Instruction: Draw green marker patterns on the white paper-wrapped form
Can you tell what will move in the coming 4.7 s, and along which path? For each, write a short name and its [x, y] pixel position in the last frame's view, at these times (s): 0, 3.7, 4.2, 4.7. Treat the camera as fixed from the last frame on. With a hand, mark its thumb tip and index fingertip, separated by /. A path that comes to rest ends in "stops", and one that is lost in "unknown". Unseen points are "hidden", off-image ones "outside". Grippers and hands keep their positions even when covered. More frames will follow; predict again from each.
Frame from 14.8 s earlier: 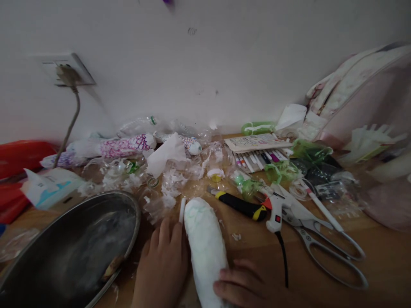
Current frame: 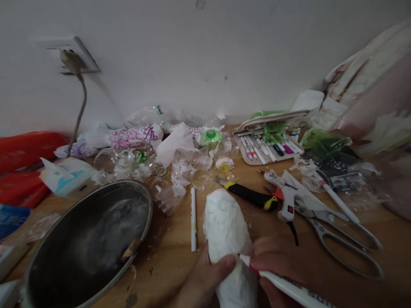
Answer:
white paper-wrapped form: [229, 244] [232, 279] stops
right hand: [260, 276]/[248, 266] outside outside/[247, 297] unknown

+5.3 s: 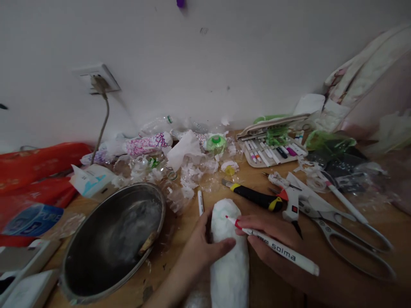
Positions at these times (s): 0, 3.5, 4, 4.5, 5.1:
white paper-wrapped form: [229, 255] [194, 242] hidden hidden [195, 240]
white marker with red tip: [273, 246] [245, 253] [244, 255] [240, 251] [261, 242]
left hand: [233, 237]/[219, 208] [182, 212]/[205, 210] unknown
right hand: [253, 232]/[239, 228] [244, 256]/[231, 243] [241, 254]/[233, 253] [240, 255]/[232, 254] [260, 241]/[256, 243]

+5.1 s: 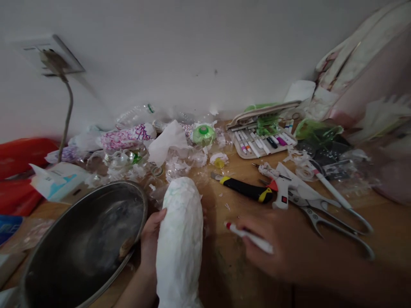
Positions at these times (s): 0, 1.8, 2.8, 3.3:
white paper-wrapped form: [180, 241] [189, 230] stops
white marker with red tip: [250, 238] [313, 167] [336, 152] [303, 172]
left hand: [169, 211]/[192, 205] [182, 214]/[182, 216] [182, 212]/[190, 210] [182, 212]/[188, 211]
right hand: [249, 237]/[246, 238] [306, 160]/[315, 169] [324, 159]/[318, 153] [307, 185]/[299, 188]

